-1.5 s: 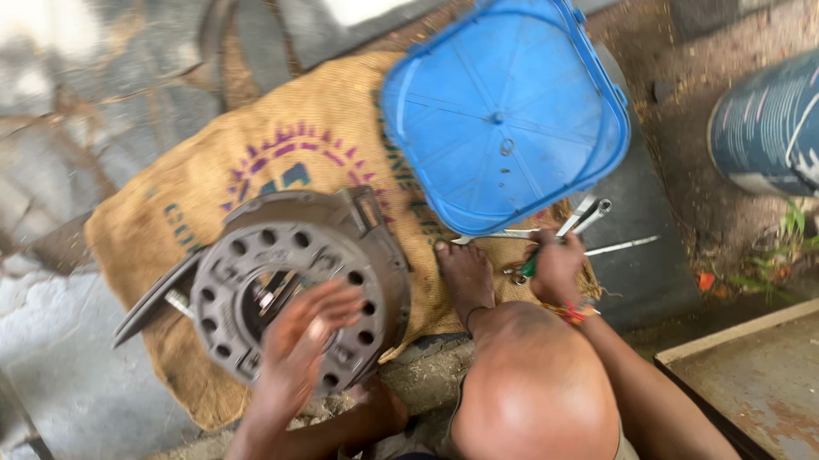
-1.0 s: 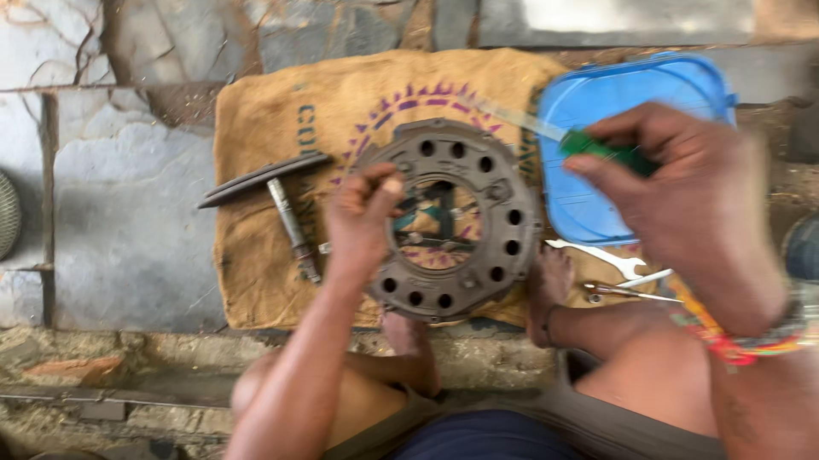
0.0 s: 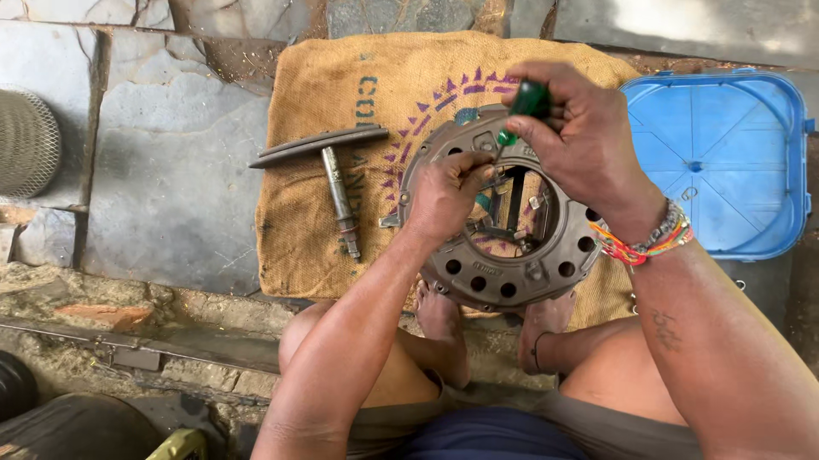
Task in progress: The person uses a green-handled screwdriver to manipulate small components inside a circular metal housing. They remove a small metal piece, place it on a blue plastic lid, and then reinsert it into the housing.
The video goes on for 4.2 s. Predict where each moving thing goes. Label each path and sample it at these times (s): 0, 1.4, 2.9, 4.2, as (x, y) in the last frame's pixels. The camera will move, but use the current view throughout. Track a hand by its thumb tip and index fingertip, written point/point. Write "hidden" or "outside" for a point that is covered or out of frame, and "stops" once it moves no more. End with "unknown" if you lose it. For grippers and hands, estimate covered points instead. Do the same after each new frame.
green-handled screwdriver: (514, 125) (512, 144) hidden hidden
left hand: (490, 172)/(490, 159) (493, 163)/(488, 151) (487, 163)/(487, 160) (497, 153)/(485, 149)
right hand: (510, 121)/(511, 72) (507, 110)/(501, 136) (479, 114)/(502, 151) (477, 104)/(451, 106)

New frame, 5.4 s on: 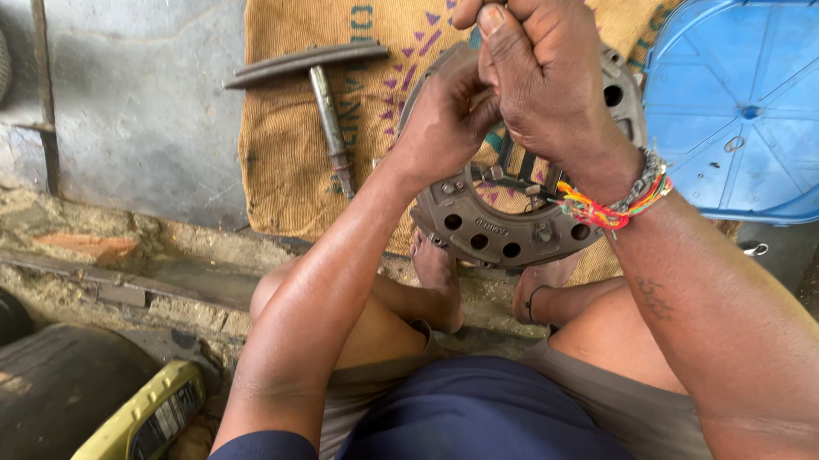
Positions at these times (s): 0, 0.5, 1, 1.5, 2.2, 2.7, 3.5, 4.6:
green-handled screwdriver: hidden hidden hidden hidden (556, 53) (555, 61) (551, 48) (547, 71)
left hand: (514, 98)/(514, 86) (507, 105)/(502, 100) (538, 88)/(543, 64) (522, 94)/(509, 96) (545, 93)/(553, 58) (552, 74)/(540, 48) (548, 76)/(547, 43) (525, 100)/(527, 77)
right hand: (488, 14)/(467, 37) (476, 34)/(457, 44) outside/(517, 43) (465, 13)/(490, 78) (533, 70)/(552, 35) (561, 49)/(556, 19) (544, 64)/(546, 33) (542, 96)/(541, 54)

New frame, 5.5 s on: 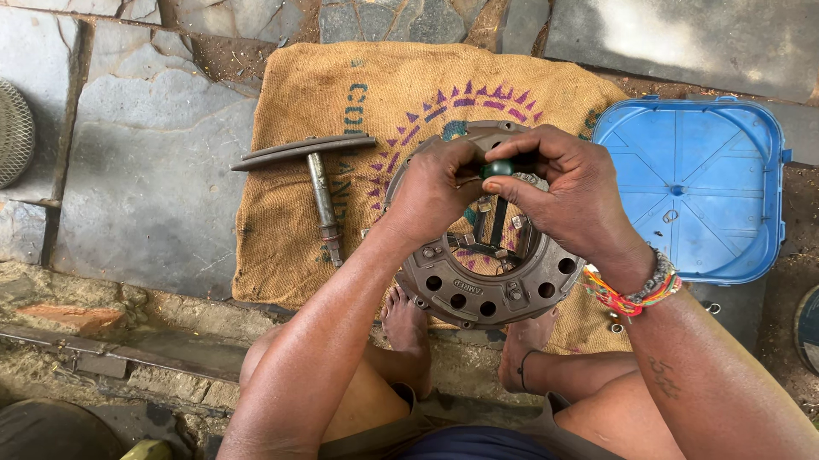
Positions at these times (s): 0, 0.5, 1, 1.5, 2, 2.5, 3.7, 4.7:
left hand: (493, 188)/(482, 167) (488, 183)/(490, 157) (488, 182)/(491, 159) (491, 184)/(495, 157) (486, 186)/(489, 165) (494, 185)/(491, 160) (492, 184)/(487, 163) (481, 193)/(477, 158)

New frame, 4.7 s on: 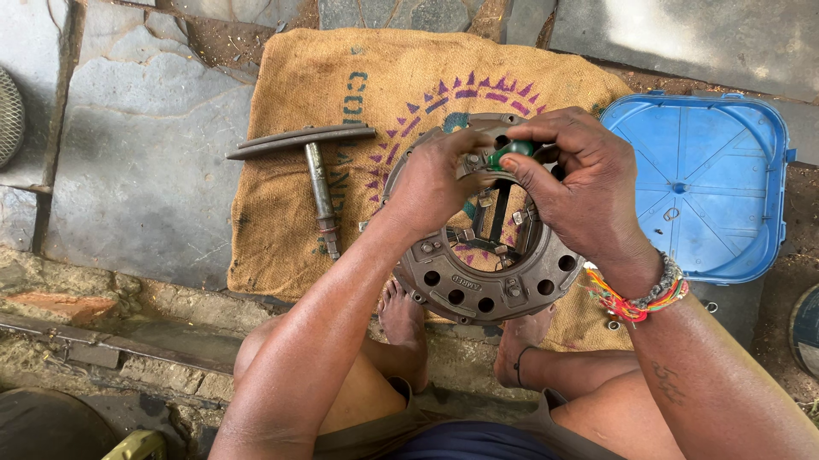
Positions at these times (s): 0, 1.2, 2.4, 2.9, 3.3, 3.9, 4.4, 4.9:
left hand: (487, 185)/(484, 150) (470, 186)/(465, 164) stops

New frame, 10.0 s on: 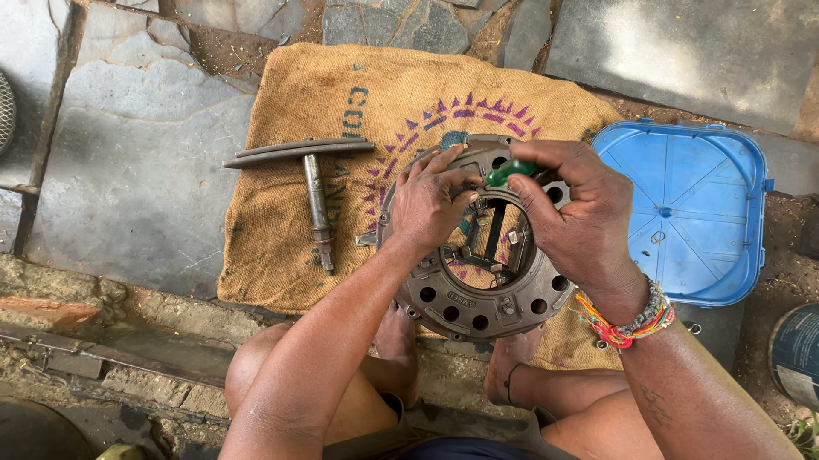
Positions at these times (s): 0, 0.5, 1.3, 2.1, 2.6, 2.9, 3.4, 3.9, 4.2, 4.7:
green-handled screwdriver: (505, 172) (505, 172) (509, 172) (509, 176) (506, 181) (516, 176) (606, 177) (562, 185) (548, 231) (542, 227)
left hand: (475, 200)/(477, 184) (475, 198)/(477, 185) (470, 196)/(472, 182) (473, 197)/(470, 185) (468, 196)/(475, 181) (466, 189)/(474, 185) (482, 154)/(487, 147) (516, 186)/(518, 173) (517, 198)/(525, 171) (505, 191)/(513, 182)
right hand: (512, 182)/(518, 157) (516, 178)/(518, 154) (513, 180)/(514, 155) (515, 186)/(513, 161) (521, 183)/(512, 168) (537, 175)/(534, 154) (638, 128)/(636, 113) (525, 177)/(525, 174) (524, 181)/(519, 181) (524, 178)/(521, 174)

